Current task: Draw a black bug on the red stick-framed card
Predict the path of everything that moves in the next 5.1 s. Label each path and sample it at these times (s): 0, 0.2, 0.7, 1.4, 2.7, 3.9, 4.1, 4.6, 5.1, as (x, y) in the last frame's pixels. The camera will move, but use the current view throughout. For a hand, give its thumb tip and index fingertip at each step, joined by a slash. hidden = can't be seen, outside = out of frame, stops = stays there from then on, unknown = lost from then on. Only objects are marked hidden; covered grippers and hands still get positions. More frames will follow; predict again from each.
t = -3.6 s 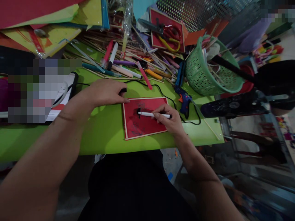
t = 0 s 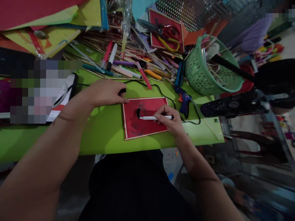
white marker with black tip: (156, 118) (156, 118) (161, 110) stops
right hand: (153, 115)/(155, 118) (153, 115)/(155, 118) (162, 107)/(161, 109) (156, 111)/(157, 110) stops

